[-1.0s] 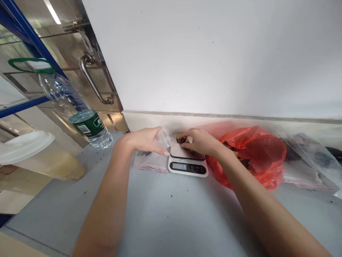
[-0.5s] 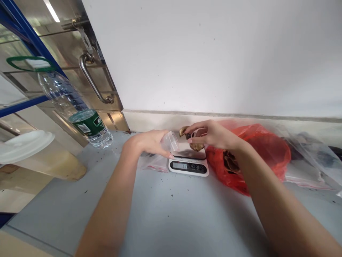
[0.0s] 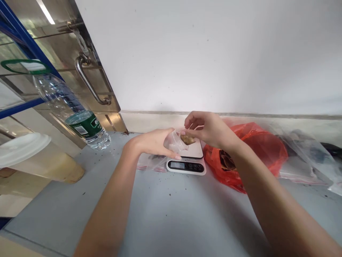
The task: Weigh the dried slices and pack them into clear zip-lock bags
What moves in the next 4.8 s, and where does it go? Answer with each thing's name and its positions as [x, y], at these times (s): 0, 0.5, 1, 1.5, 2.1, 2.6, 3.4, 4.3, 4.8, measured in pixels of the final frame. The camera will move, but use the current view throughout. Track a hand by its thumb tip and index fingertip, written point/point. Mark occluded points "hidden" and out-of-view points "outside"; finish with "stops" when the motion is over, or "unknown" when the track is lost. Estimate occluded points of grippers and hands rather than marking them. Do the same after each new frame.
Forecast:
clear zip-lock bag: [172, 143] [167, 146] [188, 143] [194, 145] [194, 148] [177, 138] outside [299, 151] [323, 148]
bunch of dried slices: [187, 139] [169, 156] [188, 154] [193, 157] [195, 161] [170, 150] [308, 99] [286, 131] [289, 131]
left hand: [182, 160]/[182, 138] [183, 140]/[187, 119] [183, 128]/[180, 125] [190, 125]/[189, 135] [186, 127]/[180, 137] [168, 116]/[165, 126] [237, 143]/[240, 150] [236, 159]/[237, 160] [225, 148]/[220, 157]
right hand: [178, 133]/[187, 130] [186, 137]/[191, 139] [205, 135]/[209, 131] [193, 134]/[197, 137] [195, 132]/[199, 138] [227, 120]/[229, 125] outside [277, 142]/[269, 130] [293, 134]/[271, 136]

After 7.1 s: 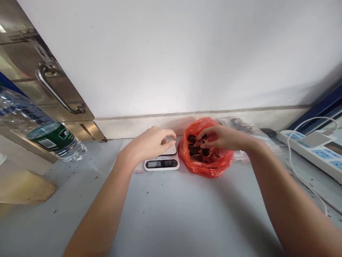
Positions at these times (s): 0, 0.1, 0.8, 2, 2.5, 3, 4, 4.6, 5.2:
bunch of dried slices: [203, 141] [201, 143] [185, 128] [157, 142] stops
few dried slices: hidden hidden hidden hidden hidden hidden [162, 139] [166, 148] [166, 148]
left hand: [172, 142]/[174, 143] [171, 142]/[174, 143] [160, 138]/[161, 137] [138, 146]/[141, 142] [130, 169]/[134, 159] [136, 168]/[135, 158] [141, 163]/[138, 155] stops
right hand: [201, 146]/[194, 143] [201, 145]/[195, 143] [183, 134]/[179, 127] [156, 130]/[159, 137] [188, 143]/[197, 143] unknown

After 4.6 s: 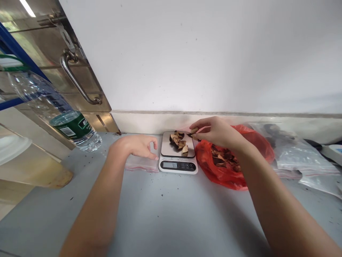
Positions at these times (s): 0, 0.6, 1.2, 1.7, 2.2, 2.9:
single dark dried slice: [191, 134] [187, 135] [189, 139] [210, 141] hidden hidden
clear zip-lock bag: hidden hidden hidden [142, 158] [142, 159] [149, 145]
left hand: [157, 159]/[153, 152] [156, 159]/[153, 151] [157, 160]/[153, 151] [145, 171]/[146, 157] [142, 165]/[143, 166] [156, 128]/[150, 122]
right hand: [193, 135]/[189, 134] [191, 137]/[187, 135] [196, 141]/[182, 131] [216, 139]/[202, 132] [204, 145]/[190, 139] [164, 140]/[156, 136]

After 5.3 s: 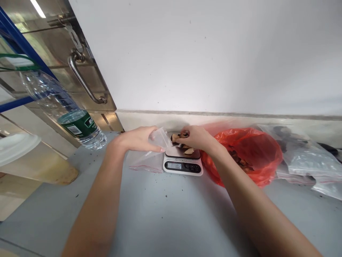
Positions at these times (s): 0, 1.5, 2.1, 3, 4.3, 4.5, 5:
bunch of dried slices: [181, 141] [179, 143] [190, 150] [190, 158] [192, 157] [193, 160] [190, 159]
few dried slices: [189, 151] [188, 151] [190, 152] [190, 159] [194, 159] [196, 161] [190, 160]
clear zip-lock bag: [158, 141] [154, 137] [162, 140] [191, 153] [193, 147] stops
left hand: [167, 150]/[162, 135] [163, 145]/[158, 135] [166, 153]/[163, 137] [180, 140]/[177, 139] [189, 129]/[184, 133] [192, 131]/[186, 136] [184, 127]/[174, 132]
right hand: [175, 140]/[180, 140] [178, 143]/[167, 136] [187, 153]/[184, 148] [192, 132]/[198, 136] [191, 129]/[190, 137] [192, 131]/[189, 138] [205, 129]/[211, 136]

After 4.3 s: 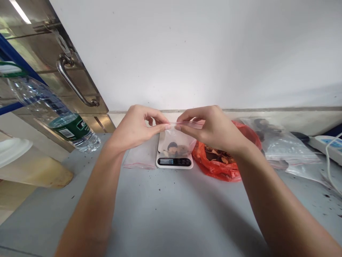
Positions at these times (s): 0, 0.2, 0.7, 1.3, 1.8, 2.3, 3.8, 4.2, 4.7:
bunch of dried slices: [176, 149] [178, 152] [174, 151] [177, 151] [185, 139] [214, 124] [269, 129] stops
few dried slices: [178, 151] [180, 153] [175, 152] [178, 152] [186, 140] [214, 125] hidden hidden hidden
clear zip-lock bag: [178, 141] [179, 143] [178, 141] [181, 142] [189, 126] [242, 114] [284, 139] stops
left hand: [174, 125]/[171, 130] [177, 127]/[173, 132] [169, 123]/[161, 129] [168, 124]/[165, 129] [187, 140]/[187, 116] [204, 114]/[205, 97] [217, 162]/[207, 146] [211, 153]/[196, 146] [203, 151]/[191, 144]
right hand: [176, 125]/[176, 132] [177, 127]/[175, 134] [188, 124]/[195, 131] [201, 125]/[209, 130] [199, 131]/[206, 135] [239, 114]/[225, 105] [221, 166]/[205, 141] [213, 167]/[200, 149] [210, 164]/[201, 155]

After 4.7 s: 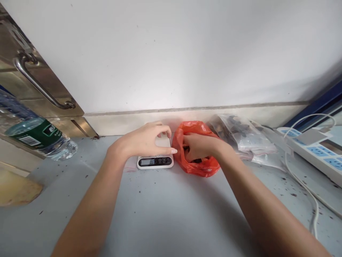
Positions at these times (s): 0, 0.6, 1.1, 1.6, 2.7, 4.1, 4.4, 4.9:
bunch of dried slices: hidden hidden hidden hidden [199, 150] [198, 136] [161, 130] [154, 141]
left hand: [177, 151]/[169, 144] [175, 152]/[165, 145] [173, 150]/[163, 146] [174, 150]/[163, 146] [172, 151]/[164, 147] [157, 148]/[156, 140] [144, 145]/[143, 138] [141, 148]/[141, 142]
right hand: [188, 162]/[181, 154] [190, 157]/[182, 156] [195, 142]/[190, 144] [192, 151]/[193, 151] [197, 162]/[193, 149] [187, 140]/[194, 143] [157, 134]/[160, 138] [155, 140]/[156, 141]

